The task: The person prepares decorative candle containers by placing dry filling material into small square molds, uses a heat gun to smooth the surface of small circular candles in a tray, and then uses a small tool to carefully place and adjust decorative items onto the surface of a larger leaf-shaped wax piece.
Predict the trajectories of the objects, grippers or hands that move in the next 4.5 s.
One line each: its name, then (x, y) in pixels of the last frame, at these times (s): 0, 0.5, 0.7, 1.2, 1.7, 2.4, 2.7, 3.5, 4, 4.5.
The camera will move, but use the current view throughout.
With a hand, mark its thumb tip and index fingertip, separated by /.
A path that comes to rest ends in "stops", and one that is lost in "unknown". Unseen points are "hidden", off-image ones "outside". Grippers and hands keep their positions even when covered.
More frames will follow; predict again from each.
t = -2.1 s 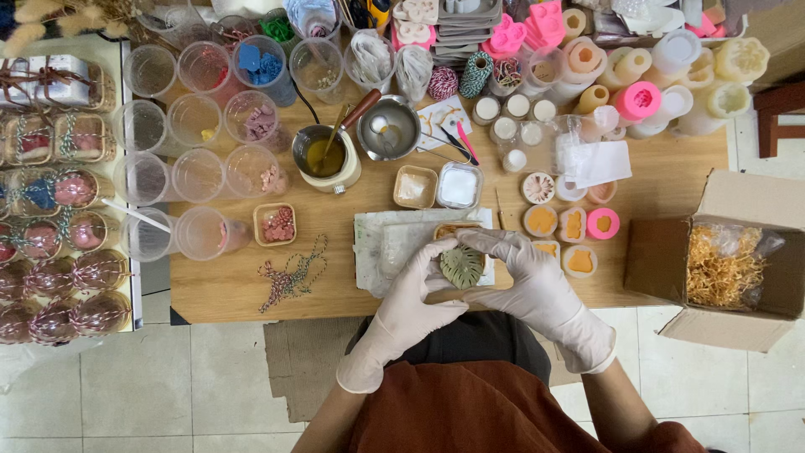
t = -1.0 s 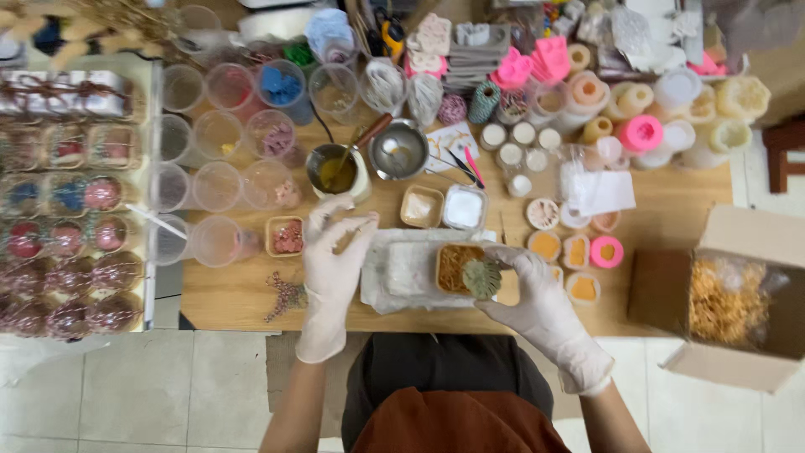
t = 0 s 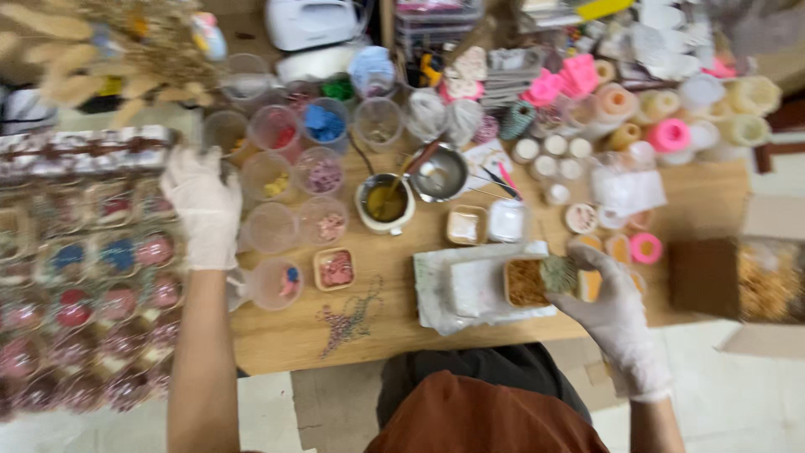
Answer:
green leaf-shaped wax piece: (558, 274) (531, 292) (545, 283) (543, 285) (527, 285) (522, 284) (522, 284) (522, 284) (525, 278) (523, 273)
small round brown tag: hidden hidden hidden hidden hidden hidden hidden hidden (664, 214) (603, 277)
left hand: (239, 178)/(220, 153) (501, 325)/(495, 302) (532, 344)/(522, 296) (536, 333)/(523, 292) (535, 329)/(521, 295) (550, 332)/(550, 295) (558, 333)/(554, 293) (567, 311)/(512, 268) (537, 301)/(531, 265) (540, 316)/(531, 290)
right hand: (552, 297)/(573, 254) (532, 314)/(542, 273) (548, 310)/(557, 267) (556, 307)/(563, 265) (541, 305)/(546, 279) (609, 241)/(609, 231) (629, 129)/(628, 120) (594, 102)/(592, 94) (620, 213)/(615, 207) (582, 274)/(569, 263)

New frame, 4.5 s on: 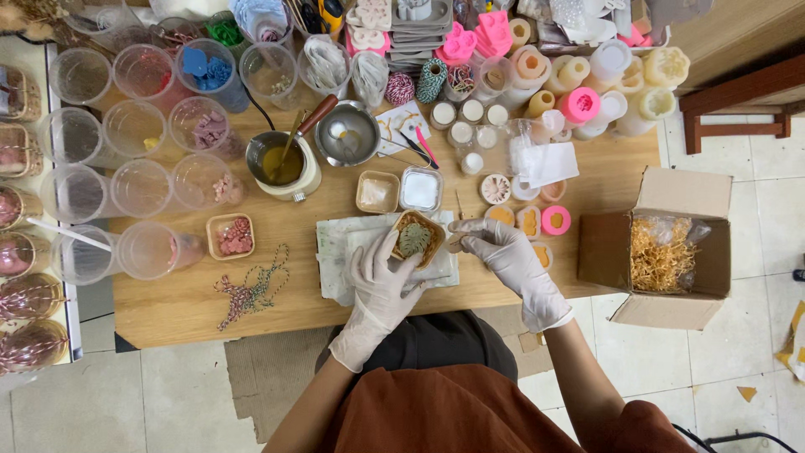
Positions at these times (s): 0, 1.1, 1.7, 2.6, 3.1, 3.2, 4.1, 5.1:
clear plastic cup of dried flowers: (269, 72) (269, 72) (269, 72) (255, 56) (215, 56) (207, 123) (294, 179) (311, 195)
small round brown tag: (454, 243) (423, 257) (423, 253) (426, 259) stops
left hand: (426, 283)/(417, 257) (418, 283)/(391, 232) (415, 285)/(384, 235) (293, 332)/(205, 326) (254, 295)/(158, 278) (251, 242)/(108, 226) (275, 188)/(201, 141) (300, 208)/(246, 164)
right hand: (466, 242)/(458, 231) (428, 263)/(420, 254) (437, 256)/(426, 246) (263, 77)/(270, 69) (272, 97)/(265, 93) (256, 153)/(214, 142) (254, 264)/(278, 222) (400, 187)/(390, 176)

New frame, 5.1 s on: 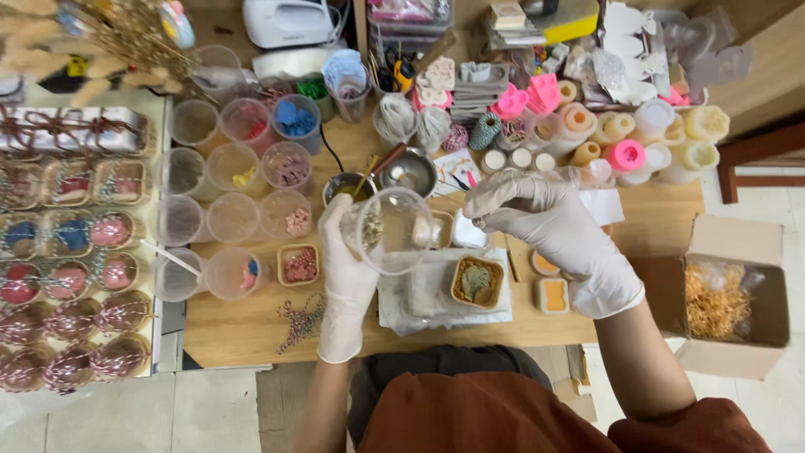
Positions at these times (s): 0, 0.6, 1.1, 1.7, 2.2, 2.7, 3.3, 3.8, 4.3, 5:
clear plastic cup of dried flowers: (391, 230) (388, 266) (382, 278) (388, 280) (399, 280) (419, 283) (444, 281) (453, 277) (452, 285) (456, 284)
small dried flower sprig: (463, 201) (464, 268) (471, 270) (471, 272) (473, 270) (478, 265) hidden hidden hidden hidden
left hand: (384, 241)/(347, 202) (385, 273)/(347, 241) (382, 286)/(344, 254) (392, 288)/(352, 257) (400, 290)/(362, 256) (405, 288)/(378, 252) (415, 297)/(400, 250) (434, 291)/(423, 247) (424, 293)/(428, 250) (437, 300)/(427, 253)
right hand: (488, 224)/(481, 215) (480, 280)/(465, 263) (483, 280)/(464, 252) (474, 272)/(465, 255) (476, 268)/(476, 246) (481, 247)/(495, 247) (460, 286)/(461, 273) (440, 291)/(438, 271) (430, 299)/(429, 262) (476, 296)/(470, 278)

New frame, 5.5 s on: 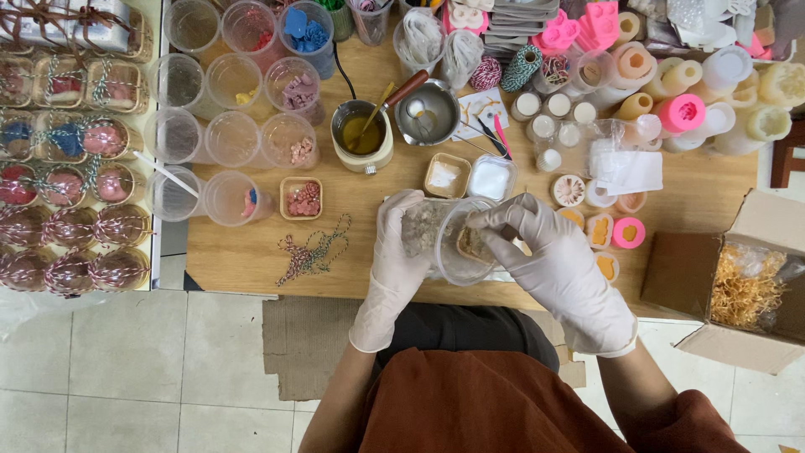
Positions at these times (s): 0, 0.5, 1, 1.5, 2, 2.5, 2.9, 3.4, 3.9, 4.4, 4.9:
clear plastic cup of dried flowers: (453, 237) (452, 239) (443, 237) (452, 236) (451, 231) (428, 189) (323, 30) (366, 22) (369, 39) stops
small dried flower sprig: hidden hidden hidden hidden (446, 228) (485, 204) (549, 190) (601, 220) (584, 204) (565, 204) (479, 233)
left hand: (441, 246)/(419, 196) (450, 246)/(415, 195) (447, 243)/(410, 192) (448, 242)/(422, 195) (455, 250)/(415, 195) (448, 238)/(403, 182) (362, 63)/outside (380, 52)/outside (381, 62)/outside (390, 60)/outside (422, 166)/(419, 144)
right hand: (488, 241)/(483, 225) (475, 241)/(474, 215) (476, 269)/(499, 238) (482, 229)/(479, 216) (473, 239)/(468, 218) (508, 211)/(512, 208) (579, 202)/(582, 192) (628, 237)/(637, 227) (607, 221)/(610, 213) (590, 214)/(593, 207) (492, 240)/(506, 236)

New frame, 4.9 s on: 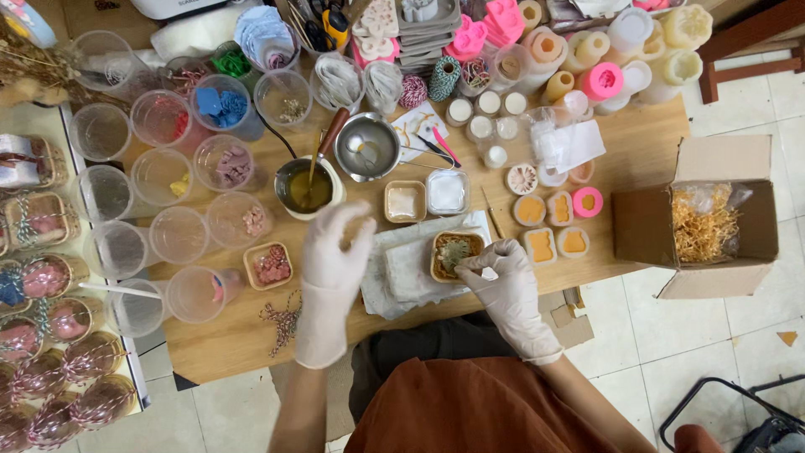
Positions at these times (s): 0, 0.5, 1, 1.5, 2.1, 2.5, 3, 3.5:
left hand: (373, 227)/(364, 207) (444, 269)/(437, 252) (446, 270)/(438, 242) (447, 271)/(430, 244) (442, 276)/(424, 257) (447, 271)/(427, 250) (449, 275)/(426, 248) (444, 271)/(435, 242)
right hand: (462, 271)/(474, 264) (453, 283)/(471, 274) (458, 284)/(466, 273) (480, 212)/(473, 175) (465, 181)/(484, 170) (470, 182)/(474, 181) (487, 174)/(493, 166) (536, 227)/(519, 189)

